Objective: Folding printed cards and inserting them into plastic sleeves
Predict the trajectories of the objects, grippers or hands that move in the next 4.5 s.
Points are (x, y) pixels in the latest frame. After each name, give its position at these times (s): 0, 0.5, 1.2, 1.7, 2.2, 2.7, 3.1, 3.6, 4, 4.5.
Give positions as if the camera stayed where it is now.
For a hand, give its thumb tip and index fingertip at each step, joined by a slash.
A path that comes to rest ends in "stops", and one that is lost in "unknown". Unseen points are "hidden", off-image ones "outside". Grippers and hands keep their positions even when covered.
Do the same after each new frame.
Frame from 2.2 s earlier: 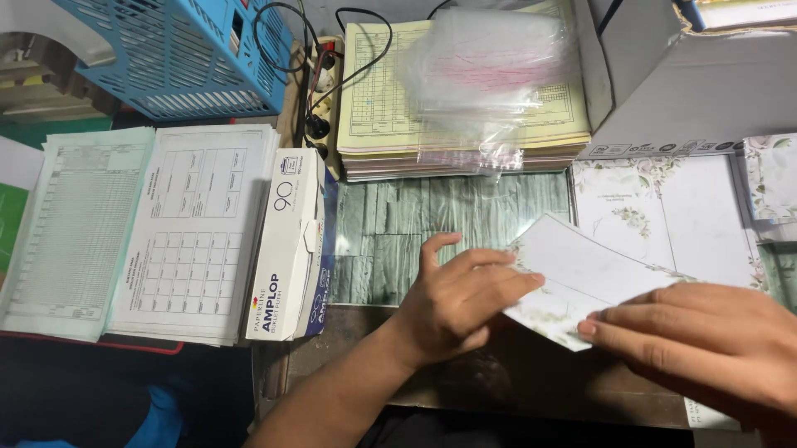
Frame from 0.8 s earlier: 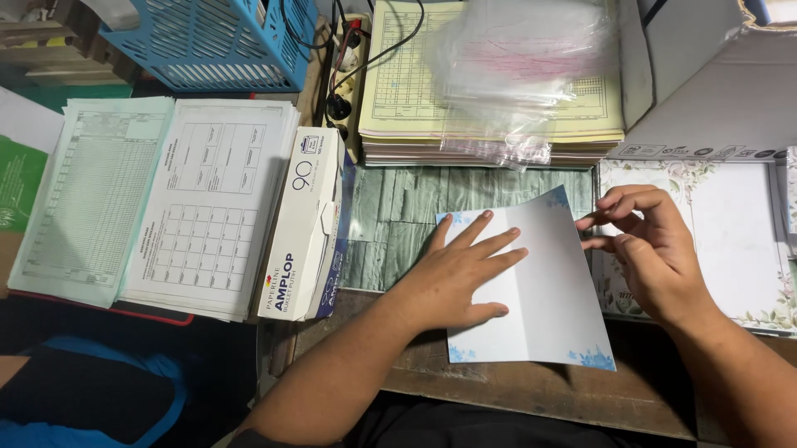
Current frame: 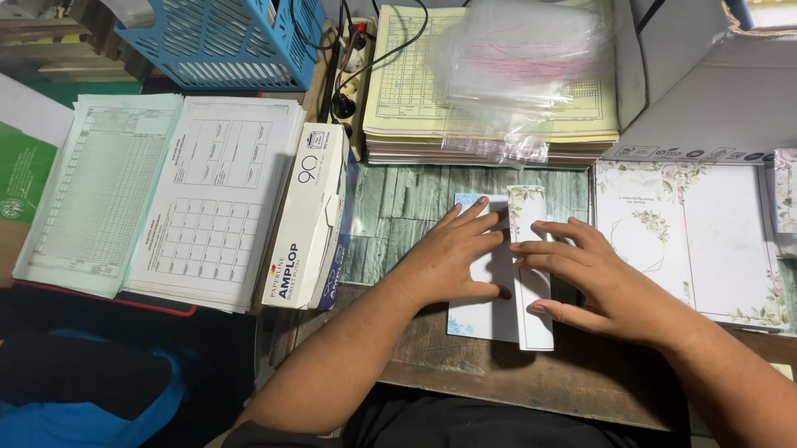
floral invitation card: (511, 268) (511, 266) (509, 261) (504, 265) (505, 268) (502, 267) (506, 268) (505, 265) (498, 270) (493, 285)
left hand: (499, 295)/(501, 249) (482, 283)/(485, 205) (495, 302)/(483, 194) (491, 315)/(491, 205) (489, 333)/(485, 205) (483, 333)/(488, 203) (485, 331)/(489, 205) (498, 322)/(489, 197) (509, 276)/(470, 193) (501, 264)/(475, 209)
right hand: (535, 309)/(516, 263) (528, 314)/(515, 272) (516, 312)/(498, 261) (495, 328)/(476, 255) (482, 293)/(506, 209) (500, 404)/(523, 303) (491, 286)/(529, 202) (513, 290)/(527, 230) (509, 295)/(519, 238) (503, 305)/(498, 250)

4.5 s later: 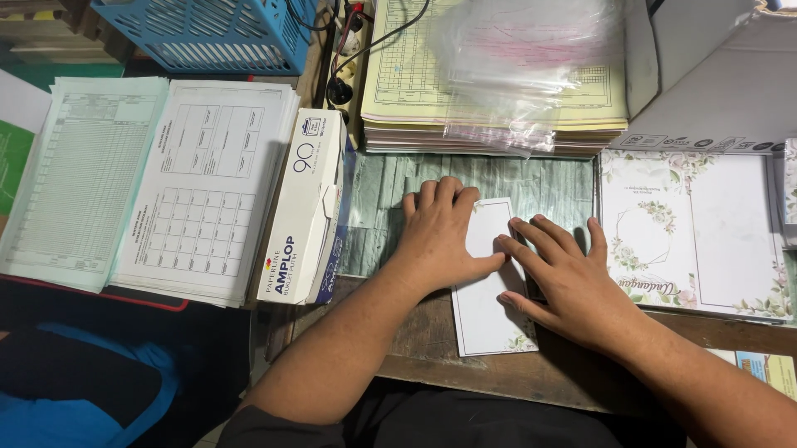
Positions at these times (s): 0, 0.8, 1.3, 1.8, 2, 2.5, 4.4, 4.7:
floral invitation card: (494, 277) (523, 289) (547, 275) (616, 244) (606, 245) (606, 246) (788, 351) (788, 362)
clear plastic sleeve: hidden hidden (512, 121) (509, 125) (510, 125) (516, 123) (566, 339) (544, 340)
bunch of clear plastic sleeves: (526, 55) (526, 55) (526, 55) (526, 55) (526, 55) (526, 55) (559, 45) (572, 41)
left hand: (503, 256)/(476, 199) (498, 158)/(505, 166) (504, 157)/(506, 147) (511, 161)/(510, 162) (511, 151)/(508, 152) (515, 156)/(516, 159) (505, 78)/(521, 33) (518, 26)/outside
right hand: (504, 297)/(500, 241) (541, 271)/(518, 234) (576, 249)/(556, 227) (587, 179)/(533, 163) (588, 187)/(538, 170) (587, 178)/(543, 165) (742, 301)/(666, 337) (708, 294)/(649, 324)

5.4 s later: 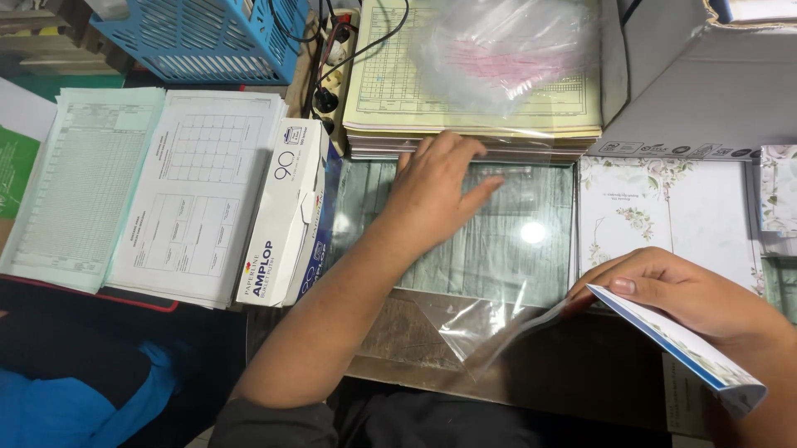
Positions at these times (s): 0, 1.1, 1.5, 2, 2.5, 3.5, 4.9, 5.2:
floral invitation card: (679, 346) (648, 351) (646, 352) (646, 354) (654, 365) (648, 365) (683, 286) (690, 285)
clear plastic sleeve: (488, 326) (471, 328) (469, 332) (465, 336) (468, 344) (476, 338) (516, 228) (506, 229)
clear plastic sleeve: (498, 180) (508, 184) (514, 196) (508, 199) (558, 73) hidden hidden hidden
left hand: (500, 183)/(486, 153) (498, 196)/(459, 165) (498, 195)/(475, 151) (498, 193)/(477, 151) (539, 54)/(535, 35) unknown
right hand: (606, 284)/(571, 313) (573, 293)/(546, 322) (571, 297)/(545, 327) (570, 300)/(554, 338) (577, 310)/(586, 351) (578, 306)/(552, 337) (638, 245)/(575, 197) (656, 204)/(585, 196)

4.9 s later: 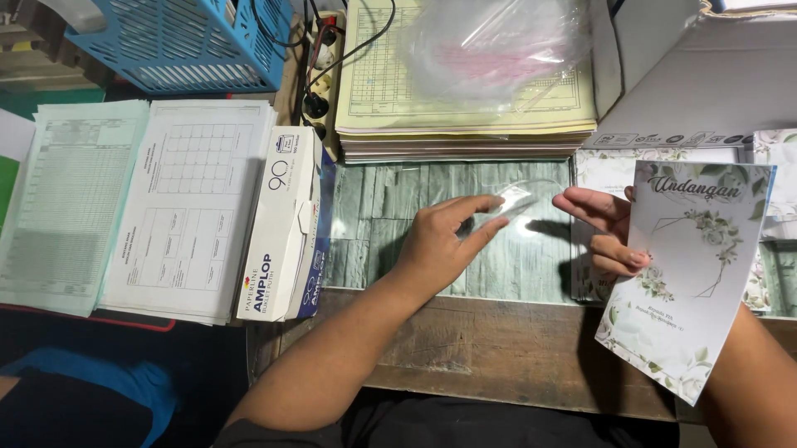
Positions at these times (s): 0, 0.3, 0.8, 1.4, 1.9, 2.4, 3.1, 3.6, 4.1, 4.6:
floral invitation card: (687, 274) (695, 273) (636, 270) (663, 207) (644, 166) (612, 168) (569, 200) (557, 203) (540, 180) (503, 238)
clear plastic sleeve: (517, 224) (507, 226) (522, 231) (522, 236) (515, 244) (517, 251) (514, 257) (511, 262) (515, 240) (503, 235)
left hand: (505, 228)/(501, 194) (482, 212)/(490, 203) (486, 224)/(488, 204) (489, 230)/(492, 200) (496, 240)/(500, 213) (498, 245)/(500, 207) (492, 251)/(493, 181) (478, 234)/(459, 159) (488, 248)/(481, 202) (485, 238)/(487, 230)
right hand: (640, 235)/(574, 190) (657, 194)/(585, 189) (647, 229)/(642, 221) (707, 194)/(703, 182) (674, 188)/(702, 152) (643, 193)/(666, 173) (592, 239)/(599, 199) (589, 251)/(575, 236) (595, 172)/(604, 97) (573, 203)/(555, 183)

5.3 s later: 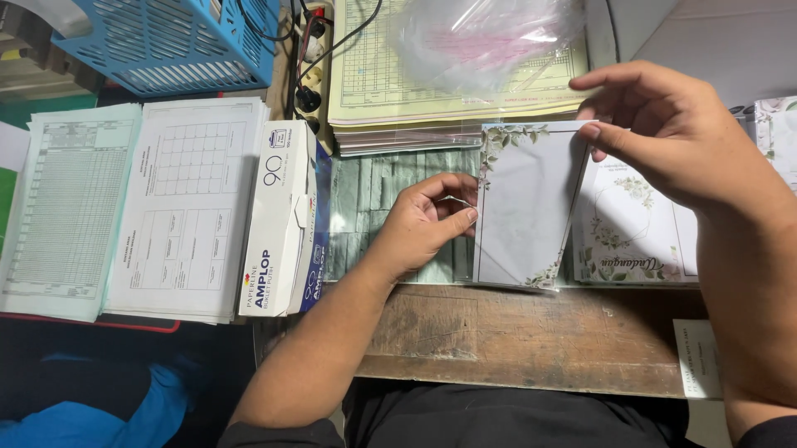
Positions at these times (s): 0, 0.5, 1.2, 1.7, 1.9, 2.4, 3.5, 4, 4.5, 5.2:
floral invitation card: (528, 205) (529, 176) (561, 182) (554, 182) (543, 200) (501, 231) hidden hidden (773, 133) (773, 133)
clear plastic sleeve: (528, 203) (531, 167) (561, 172) (556, 172) (547, 190) (503, 224) hidden hidden (772, 133) (772, 133)
left hand: (474, 214)/(475, 189) (473, 213)/(468, 169) (488, 216)/(494, 211) (483, 213)/(487, 208) (483, 217)/(481, 211) (476, 227)/(480, 222) (450, 175)/(482, 225) (423, 167)/(481, 222) (423, 159)/(479, 214) (441, 176)/(450, 215)
right hand: (586, 134)/(575, 90) (593, 140)/(600, 107) (661, 118)/(641, 112) (668, 74)/(663, 76) (668, 71)/(650, 67) (614, 107)/(621, 58) unknown

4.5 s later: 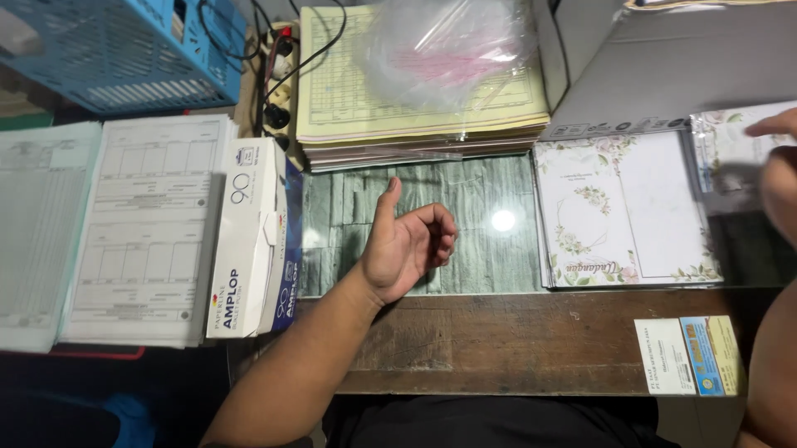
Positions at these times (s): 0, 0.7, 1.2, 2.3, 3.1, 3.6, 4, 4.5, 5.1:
floral invitation card: (625, 209) (625, 209) (623, 207) (481, 266) (456, 252) (450, 250) (453, 260) stops
left hand: (392, 181)/(449, 233) (410, 197)/(421, 235) (434, 211)/(458, 219) (422, 233)/(386, 159) (455, 279)/(458, 240) (405, 213)/(425, 183) (464, 296)/(463, 225) (457, 322)/(461, 215) (459, 319)/(460, 213)

